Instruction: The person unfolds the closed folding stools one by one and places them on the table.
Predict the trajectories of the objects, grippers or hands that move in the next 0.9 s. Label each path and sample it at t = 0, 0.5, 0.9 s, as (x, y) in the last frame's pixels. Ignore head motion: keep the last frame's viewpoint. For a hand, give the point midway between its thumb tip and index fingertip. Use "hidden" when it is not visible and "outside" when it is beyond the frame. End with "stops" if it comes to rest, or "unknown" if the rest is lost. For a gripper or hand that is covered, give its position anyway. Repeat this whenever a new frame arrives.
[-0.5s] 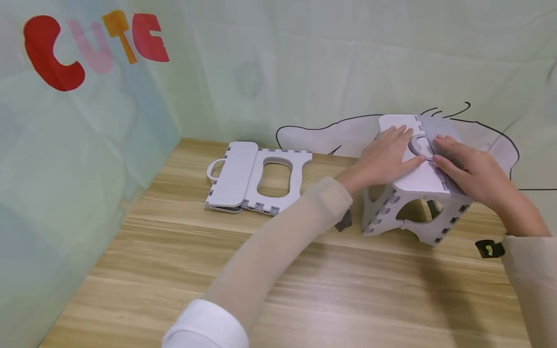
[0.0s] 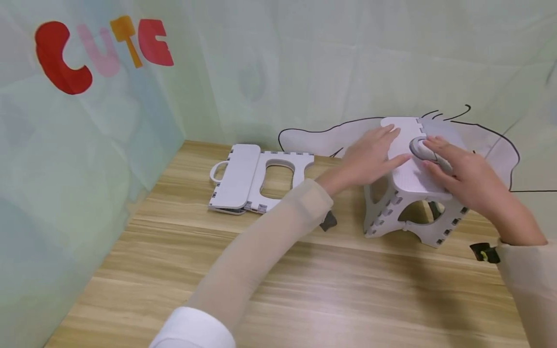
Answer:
left hand: (392, 143) (368, 138) (342, 137)
right hand: (410, 153) (389, 161) (370, 165)

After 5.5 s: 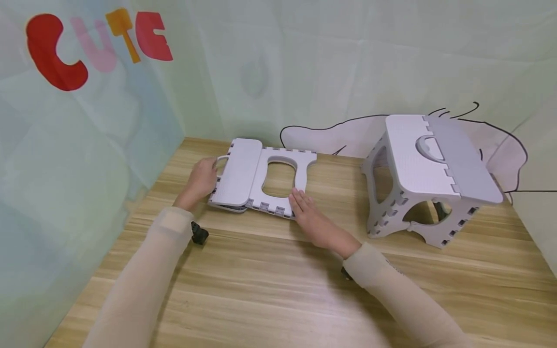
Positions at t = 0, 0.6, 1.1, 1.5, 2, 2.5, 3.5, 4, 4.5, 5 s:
white and grey folding stool: (261, 178) (261, 176) (262, 174) (263, 171) (267, 169) (272, 165) (284, 158) (293, 156) (303, 154) (310, 154)
left hand: (208, 164) (206, 158) (207, 154) (209, 150) (213, 143) (220, 134) (247, 123) (265, 116) (285, 110) (303, 107)
right hand: (288, 204) (289, 205) (289, 204) (287, 204) (289, 204) (295, 204) (301, 204) (302, 201) (307, 201) (310, 201)

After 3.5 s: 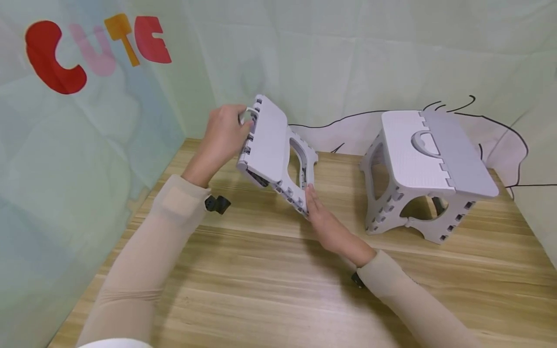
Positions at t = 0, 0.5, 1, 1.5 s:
white and grey folding stool: (279, 156) (288, 154) (298, 152) (305, 152)
left hand: (243, 122) (260, 115) (279, 108) (297, 105)

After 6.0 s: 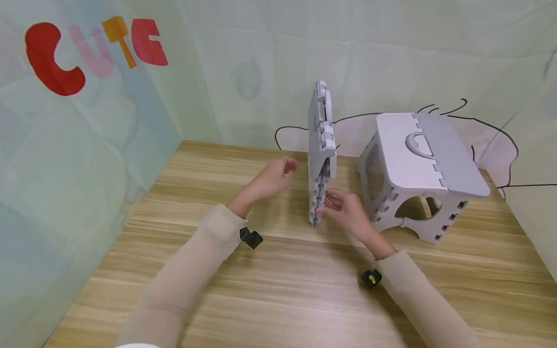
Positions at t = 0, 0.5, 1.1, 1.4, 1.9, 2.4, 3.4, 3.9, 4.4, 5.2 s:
white and grey folding stool: (321, 156) (321, 155) (322, 156) (322, 156) (321, 155) (321, 156) (316, 156) (313, 157) (309, 158) (305, 158)
left hand: (285, 170) (305, 194) (305, 194) (305, 194) (304, 194) (302, 194) (292, 194) (287, 192) (280, 192) (273, 191)

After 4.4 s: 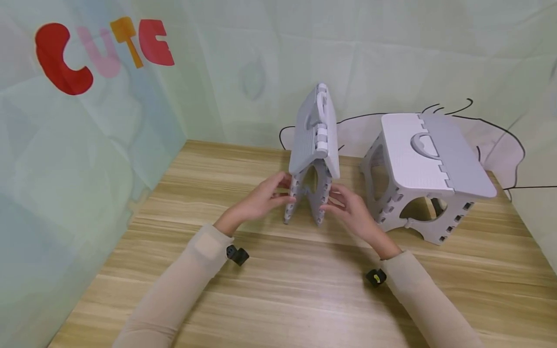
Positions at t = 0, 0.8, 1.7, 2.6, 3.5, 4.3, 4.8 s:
white and grey folding stool: (313, 158) (309, 158) (304, 159) stops
left hand: (284, 191) (277, 191) (269, 190) (265, 189) (264, 189) (265, 132) (287, 114)
right hand: (312, 197) (311, 197) (310, 197) (307, 198) (307, 194) (325, 147) (309, 120)

